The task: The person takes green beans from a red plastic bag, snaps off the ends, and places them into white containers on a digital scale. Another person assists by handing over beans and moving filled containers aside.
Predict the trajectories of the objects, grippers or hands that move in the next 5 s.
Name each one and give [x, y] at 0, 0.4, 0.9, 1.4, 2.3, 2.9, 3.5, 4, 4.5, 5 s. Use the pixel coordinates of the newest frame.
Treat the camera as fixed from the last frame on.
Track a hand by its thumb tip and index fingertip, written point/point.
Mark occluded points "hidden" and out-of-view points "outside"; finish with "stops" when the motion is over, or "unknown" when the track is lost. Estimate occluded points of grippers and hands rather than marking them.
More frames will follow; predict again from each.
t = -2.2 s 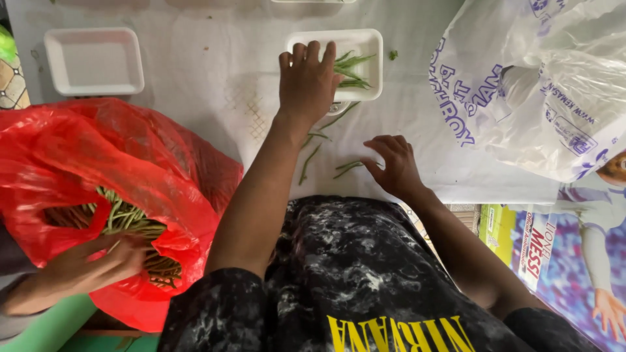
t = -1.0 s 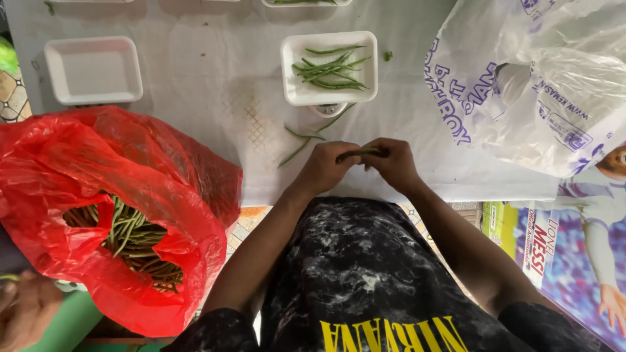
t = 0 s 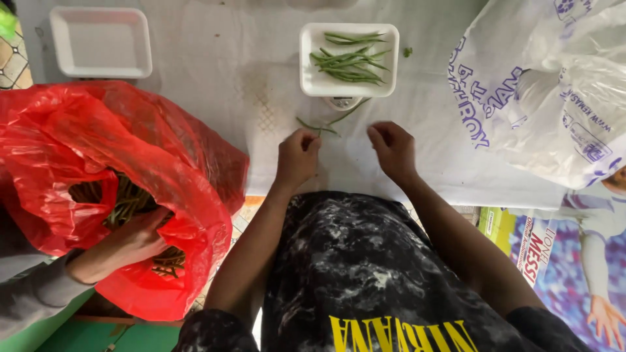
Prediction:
red plastic bag: [125, 186] [125, 186] [125, 186] [125, 186] [125, 186] [125, 186] [125, 186] [125, 186] [112, 208] [117, 208]
green bean: [317, 135] [311, 152] [322, 148] [336, 60] hidden hidden hidden hidden hidden hidden
left hand: [318, 140]/[316, 140] [308, 136]/[302, 129] [325, 134]/[318, 132] [350, 54]/[335, 58] [338, 66]/[338, 65] [324, 202]/[323, 197] [189, 251]/[165, 247] [151, 200]/[151, 194] [227, 228]/[221, 221] [164, 240]/[164, 233]
right hand: [369, 128]/[372, 128] [321, 136]/[322, 128] [323, 139]/[324, 138] [355, 117]/[353, 114] [380, 117]/[389, 98] [377, 165]/[377, 162] [360, 174]/[364, 174] [358, 163]/[362, 164] [278, 183]/[274, 168] [218, 212]/[235, 222]

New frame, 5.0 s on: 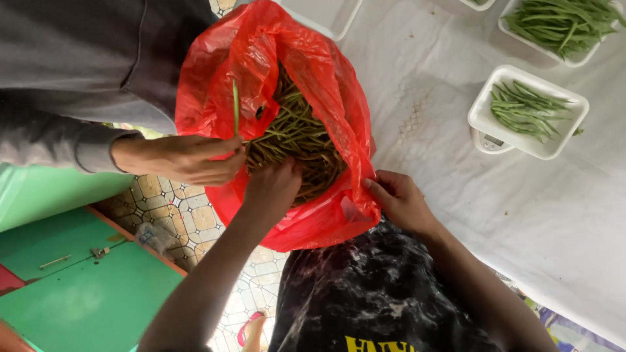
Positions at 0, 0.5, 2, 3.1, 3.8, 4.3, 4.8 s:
left hand: [288, 180]/[292, 174] [288, 166]/[288, 160] [280, 181]/[308, 156] [283, 146]/[285, 149] [287, 191]/[304, 167] [284, 190]/[302, 163] [281, 172]/[294, 141]

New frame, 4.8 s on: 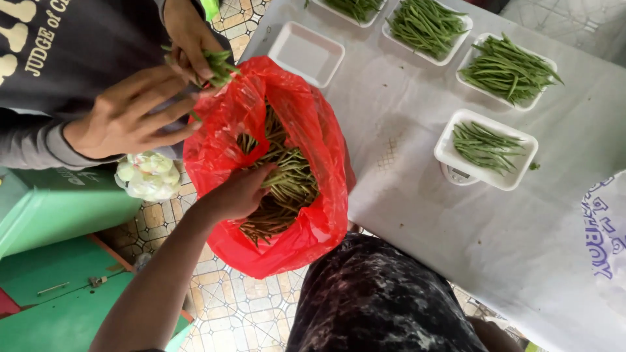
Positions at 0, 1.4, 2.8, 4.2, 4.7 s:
bunch of green beans: [274, 178] [478, 169] [504, 209] [493, 223] [501, 224]
left hand: [265, 194]/[278, 168] [498, 165]/[504, 145] [501, 203]/[505, 185] [508, 188]/[508, 182] [512, 164]/[513, 157]

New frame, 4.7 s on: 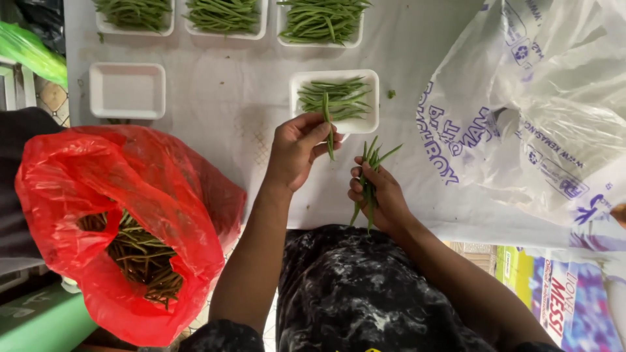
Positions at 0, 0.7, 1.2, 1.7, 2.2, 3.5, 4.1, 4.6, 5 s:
bunch of green beans: [369, 178] [366, 181] [376, 183] [371, 180] [361, 192] [386, 188] [370, 192] stops
green bean: hidden [347, 166] [320, 120] hidden hidden hidden hidden hidden hidden
green bean: hidden hidden hidden hidden [333, 162] [331, 107] [327, 123] stops
left hand: [331, 127]/[333, 118] [353, 166]/[350, 159] [324, 121]/[320, 115] [357, 160]/[352, 158] [336, 162]/[344, 159] [325, 100]/[327, 108] [362, 169]/[365, 179] [323, 155]/[334, 154] [370, 209]/[369, 207]
right hand: [366, 166]/[356, 161] [355, 163]/[351, 164] [368, 165]/[364, 163] [368, 168]/[357, 169] [350, 183]/[334, 178] [382, 169]/[374, 173] [359, 182]/[349, 189] [357, 179]/[338, 184] [365, 176]/[344, 179]

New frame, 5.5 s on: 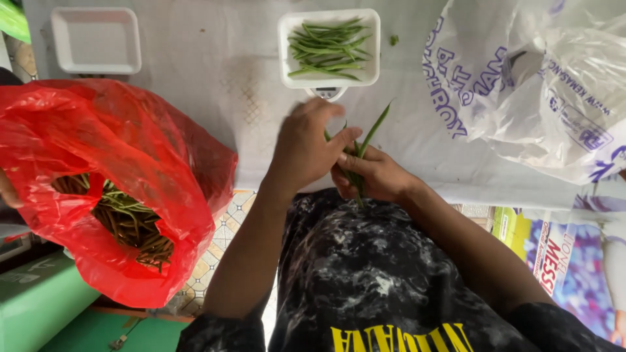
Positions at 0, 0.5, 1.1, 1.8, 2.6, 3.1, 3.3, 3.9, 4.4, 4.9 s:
bunch of green beans: [356, 158] [367, 150] [366, 142] [360, 150] [332, 99] [317, 51] [310, 48] hidden hidden hidden
left hand: [361, 131]/[345, 118] [359, 119]/[360, 120] [379, 190]/[368, 179] [361, 156]/[367, 154] [307, 139]/[312, 137] [282, 137]/[285, 138] [287, 147]/[291, 146] [204, 195]/[134, 200] [148, 216]/[128, 210] [116, 195]/[124, 189]
right hand: [339, 156]/[326, 158] [356, 152]/[340, 162] [366, 119]/[350, 129] [366, 123]/[347, 140] [334, 111]/[340, 106] [321, 66]/[318, 42] [311, 65]/[308, 23] [348, 169]/[350, 166] [356, 156]/[358, 161] [360, 163]/[365, 164]

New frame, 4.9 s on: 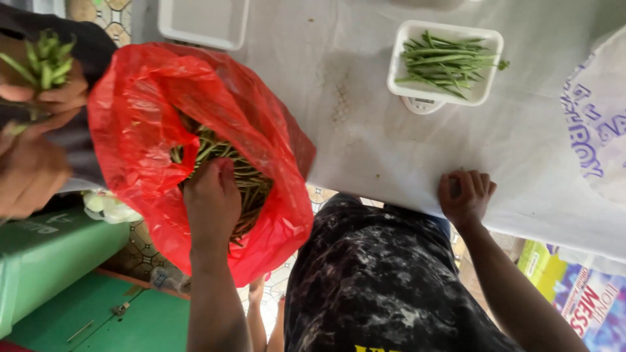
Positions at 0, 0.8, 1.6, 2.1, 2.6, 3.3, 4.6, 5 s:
bunch of green beans: hidden hidden hidden [207, 151] [416, 139] [402, 137] [392, 131] [392, 131]
left hand: [229, 170]/[234, 165] [244, 189]/[248, 161] [249, 172]/[246, 154] [176, 185]/[201, 162] [358, 133]/[375, 143] [377, 138]/[380, 145] [425, 150]/[423, 150] [453, 180]/[446, 184]
right hand: [445, 178]/[451, 180] [450, 176]/[455, 180] [452, 176]/[456, 180] [454, 176]/[456, 180] [458, 178]/[461, 182] [463, 173]/[466, 179] [464, 173]/[456, 172] [472, 172]/[454, 163]

